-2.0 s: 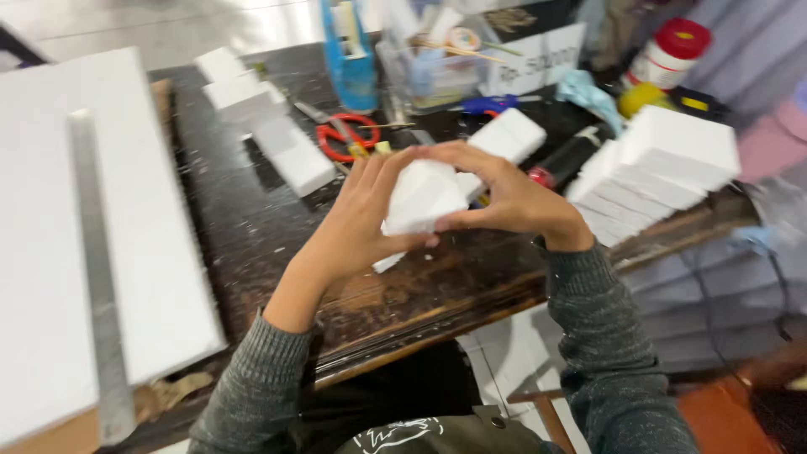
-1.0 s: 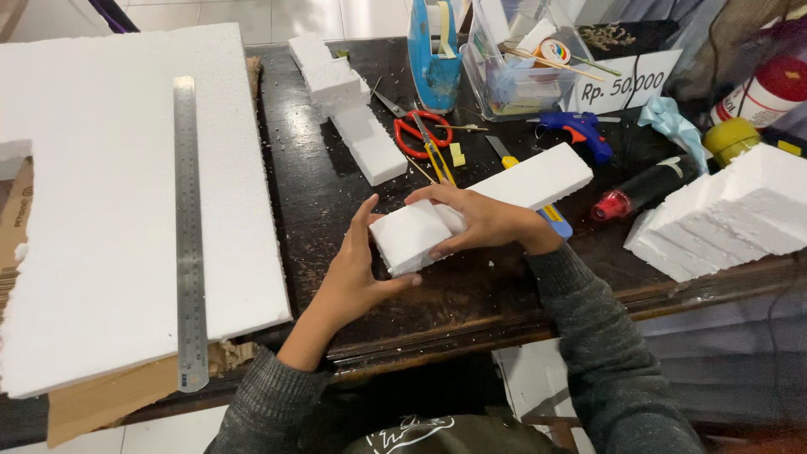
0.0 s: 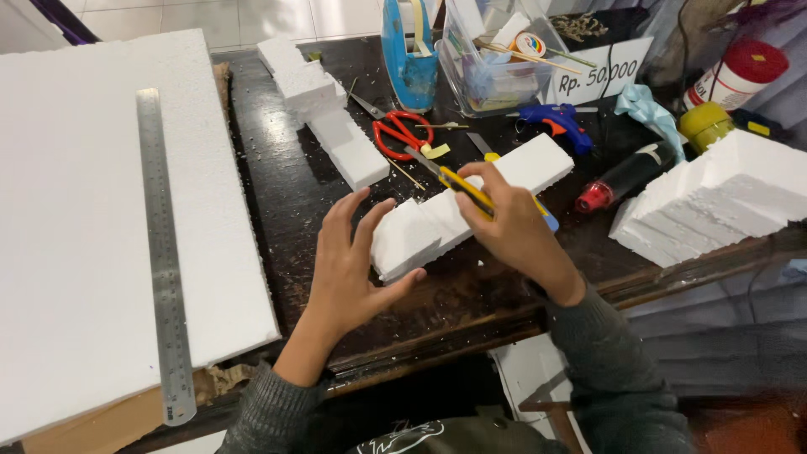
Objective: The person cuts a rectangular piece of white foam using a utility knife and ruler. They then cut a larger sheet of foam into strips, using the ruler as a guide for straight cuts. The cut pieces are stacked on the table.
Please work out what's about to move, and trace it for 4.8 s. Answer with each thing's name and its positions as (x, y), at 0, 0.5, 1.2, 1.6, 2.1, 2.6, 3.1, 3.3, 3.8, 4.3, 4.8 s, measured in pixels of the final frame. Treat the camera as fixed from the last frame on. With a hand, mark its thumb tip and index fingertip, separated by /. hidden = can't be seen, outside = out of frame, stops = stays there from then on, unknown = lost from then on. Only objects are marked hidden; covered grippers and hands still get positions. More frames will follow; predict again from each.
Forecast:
yellow and black utility knife: (463, 188) (452, 237) (445, 224) (448, 226) (450, 234) (456, 239) (458, 244) (458, 245) (462, 251) (467, 259) (473, 267)
left hand: (425, 273)/(392, 198) (422, 264)/(414, 220) stops
right hand: (461, 198)/(459, 177) (456, 250)/(445, 234) (448, 234)/(435, 226) (454, 238)/(444, 234) (456, 243)/(445, 238) (464, 250)/(450, 243) (468, 255)/(454, 245) (465, 258)/(453, 250) (466, 267)/(457, 254) (473, 271)/(462, 261) (482, 278)/(470, 271)

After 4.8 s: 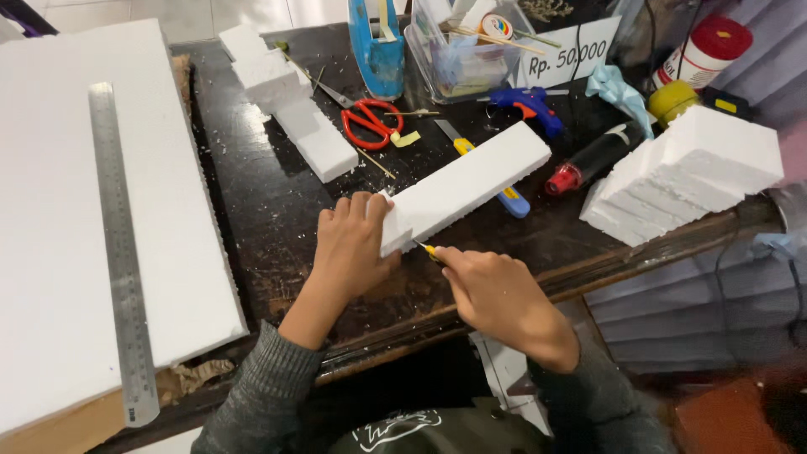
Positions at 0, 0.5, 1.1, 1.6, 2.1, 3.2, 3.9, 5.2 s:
small white foam template block: (385, 227) (386, 227) (384, 228) (375, 199) (494, 155) (451, 175) (434, 198) (364, 222)
long white foam strip: (456, 188) (456, 188) (456, 188) (456, 188) (456, 188) (456, 188) (479, 175) (417, 197)
yellow and black utility knife: (440, 257) (453, 271) (391, 140) (398, 143) stops
left hand: (394, 255)/(382, 212) (395, 256)/(383, 212) (395, 256)/(383, 213) (406, 242)/(373, 182) (522, 196)/(498, 132) (473, 206)/(460, 140) (419, 249)/(411, 162) (370, 262)/(324, 189)
right hand: (450, 269)/(439, 262) (464, 283)/(453, 277) (395, 155)/(384, 126) (442, 235)/(433, 164) (774, 157)/outside outside (462, 225)/(439, 162) (394, 260)/(369, 177)

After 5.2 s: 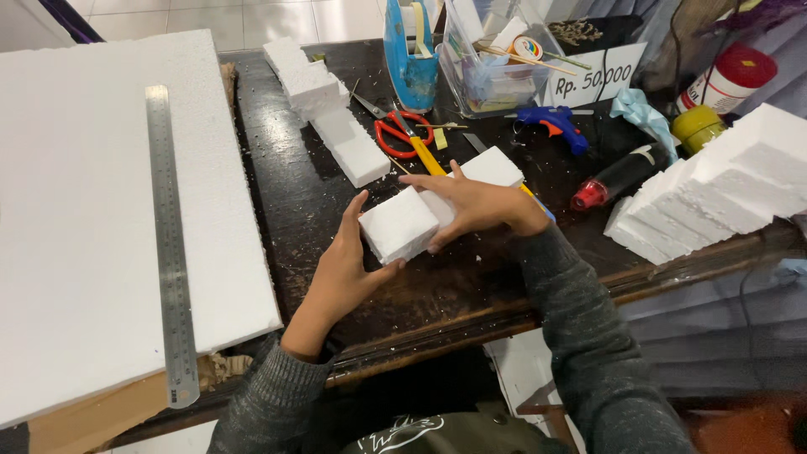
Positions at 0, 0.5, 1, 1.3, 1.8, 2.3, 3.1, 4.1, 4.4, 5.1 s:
yellow and black utility knife: (426, 155) (422, 149) (452, 110) (432, 188) (426, 190) (427, 192) (466, 214) (465, 218) (459, 216) (456, 216)
left hand: (403, 261)/(363, 189) (403, 269)/(357, 190) (399, 268)/(358, 193) (399, 268)/(359, 194) (402, 266)/(361, 193) (404, 266)/(371, 192) (424, 245)/(410, 220) stops
right hand: (426, 259)/(403, 181) (416, 169)/(432, 156) (443, 121)/(453, 125) (423, 253)/(419, 201) (413, 246)/(420, 207) (416, 246)/(418, 203) (473, 229)/(462, 209) (467, 219)/(459, 220) (458, 218)/(455, 221) (455, 217)/(451, 218)

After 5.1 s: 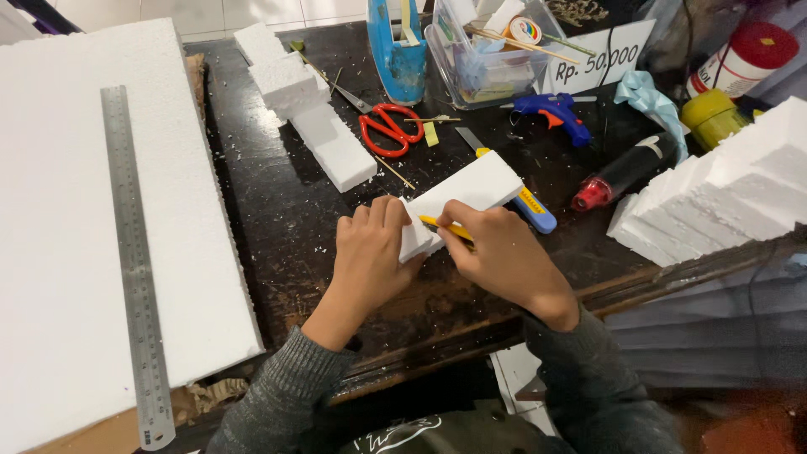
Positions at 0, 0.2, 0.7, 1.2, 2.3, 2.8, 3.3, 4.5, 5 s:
yellow and black utility knife: (449, 228) (449, 229) (458, 234) (460, 238) (468, 250) (471, 253) (477, 257) (486, 268) (478, 292)
right hand: (447, 232)/(443, 232) (442, 229)/(439, 232) (452, 241)/(449, 238) (456, 245)/(453, 243) (465, 253)/(465, 253) (468, 256)/(465, 259) (477, 263)/(474, 263) (483, 272)/(480, 271) (486, 310)/(486, 312)

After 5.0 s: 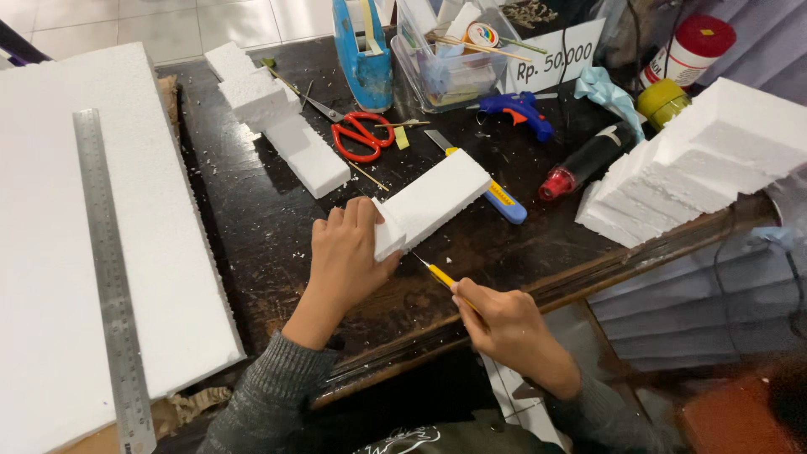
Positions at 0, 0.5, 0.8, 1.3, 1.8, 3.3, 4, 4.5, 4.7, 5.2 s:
small white foam template block: (378, 232) (376, 233) (366, 239) (334, 268) (337, 262) hidden (375, 227) (394, 228) stops
long white foam strip: (430, 199) (430, 199) (430, 199) (400, 229) (401, 229) (414, 226) stops
yellow and black utility knife: (451, 284) (500, 307) (482, 169) (386, 196) (381, 195) (563, 157) (514, 157) (511, 158) (511, 158) (502, 157)
white foam rectangle: hidden hidden hidden hidden hidden (522, 140) (513, 157) stops
left hand: (397, 253)/(373, 224) (397, 254)/(372, 225) (383, 264)/(363, 231) (362, 296)/(336, 253) (355, 292)/(341, 246) (540, 148)/(526, 111) (403, 258)/(375, 194) (416, 252)/(394, 195) (412, 253)/(394, 196) (415, 260)/(394, 200)
right hand: (460, 301)/(460, 302) (500, 324)/(493, 313) (493, 184)/(496, 196) (385, 206)/(392, 205) (383, 207)/(392, 208) (555, 176)/(534, 181) (516, 173)/(503, 192) (511, 172)/(500, 189) (513, 173)/(500, 187) (505, 172)/(495, 180)

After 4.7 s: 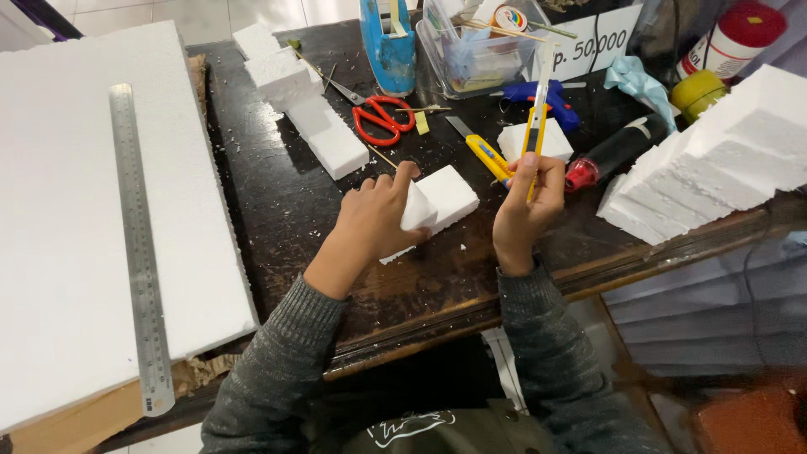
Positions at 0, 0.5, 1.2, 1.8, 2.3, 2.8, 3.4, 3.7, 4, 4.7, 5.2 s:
yellow and black utility knife: (533, 139) (523, 139) (463, 228) (461, 226) (458, 210) (461, 208) (468, 218) (469, 221) (474, 228) (479, 239) (494, 252)
left hand: (427, 234)/(412, 176) (429, 241)/(411, 180) (409, 206)/(404, 186) (409, 210)/(402, 193) stops
right hand: (534, 154)/(520, 169) (526, 154)/(515, 162) (458, 230)/(457, 220) (460, 232)/(455, 228) (456, 220)/(454, 217) (459, 216)/(454, 210) (463, 225)/(462, 223) (464, 229)/(464, 225) (472, 235)/(472, 232) (479, 244)/(478, 243) (492, 256)/(489, 256)

